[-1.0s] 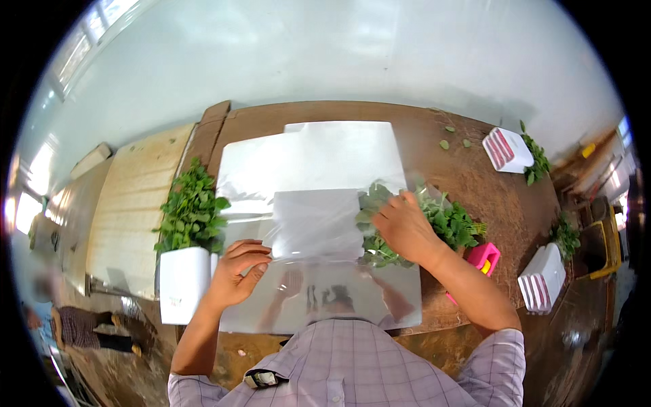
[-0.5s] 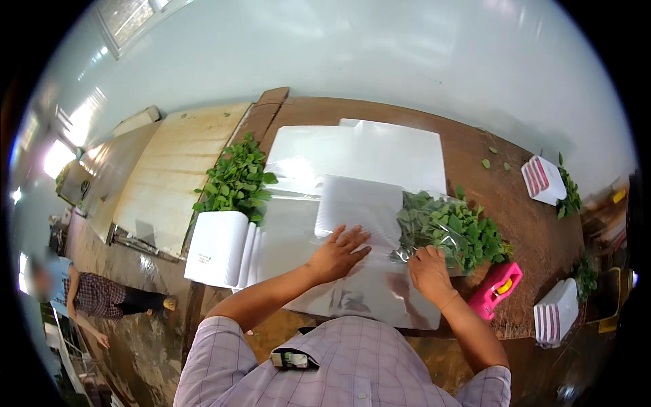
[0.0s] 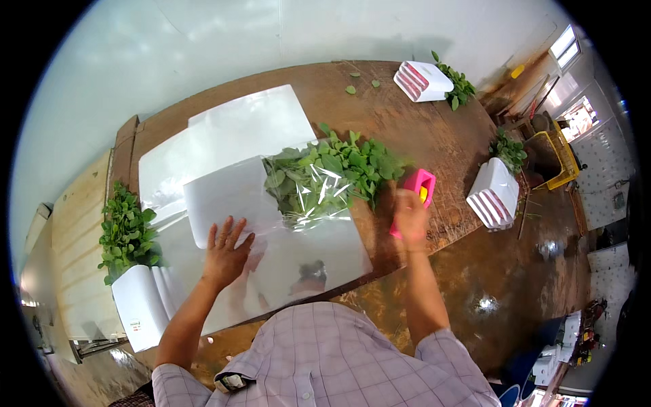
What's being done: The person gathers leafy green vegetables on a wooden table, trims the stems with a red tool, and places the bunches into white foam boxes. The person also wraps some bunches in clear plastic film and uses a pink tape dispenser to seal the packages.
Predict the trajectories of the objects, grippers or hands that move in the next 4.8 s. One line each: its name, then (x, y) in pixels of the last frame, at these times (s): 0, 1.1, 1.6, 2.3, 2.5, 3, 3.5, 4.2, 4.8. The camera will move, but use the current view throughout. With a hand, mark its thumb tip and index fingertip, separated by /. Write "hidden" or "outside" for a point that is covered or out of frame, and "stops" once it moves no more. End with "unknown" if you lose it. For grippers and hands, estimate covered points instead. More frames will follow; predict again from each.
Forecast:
clear plastic wrapping film: (267, 195) (266, 198) (263, 194) (264, 198) (264, 198) (264, 198) (253, 199) (263, 201) (259, 199)
left hand: (245, 252)/(252, 236) (253, 257)/(254, 237) (261, 266)/(262, 247) (388, 243)/(382, 241) (328, 233)/(327, 233) (208, 253)/(194, 233) (202, 239)/(206, 239) (243, 230)/(233, 219) (298, 190)/(285, 166)
right hand: (398, 198)/(397, 196) (278, 226)/(285, 231) (413, 222)/(410, 227) (382, 288)/(379, 294) (338, 286)/(337, 290) (246, 272)/(249, 284) (243, 239)/(255, 249) (327, 200)/(316, 190) (298, 157)/(300, 153)

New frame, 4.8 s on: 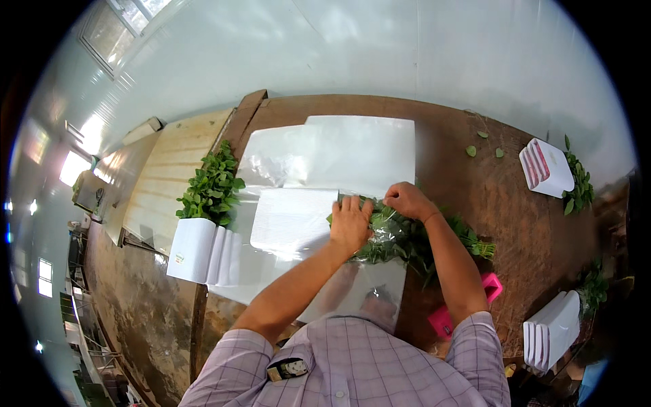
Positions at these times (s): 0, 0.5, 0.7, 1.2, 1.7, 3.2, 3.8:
left hand: (371, 232)/(369, 205) (367, 232)/(378, 210) (373, 243)/(378, 216) (369, 247)/(376, 213) (368, 243)/(375, 209) (419, 322)/(435, 304) (430, 334)/(425, 328)
right hand: (385, 201)/(391, 198) (375, 259)/(375, 238) (381, 253)/(378, 243) (474, 317)/(472, 313) (448, 330)/(442, 334) (457, 325)/(450, 327) (354, 370)/(348, 372)

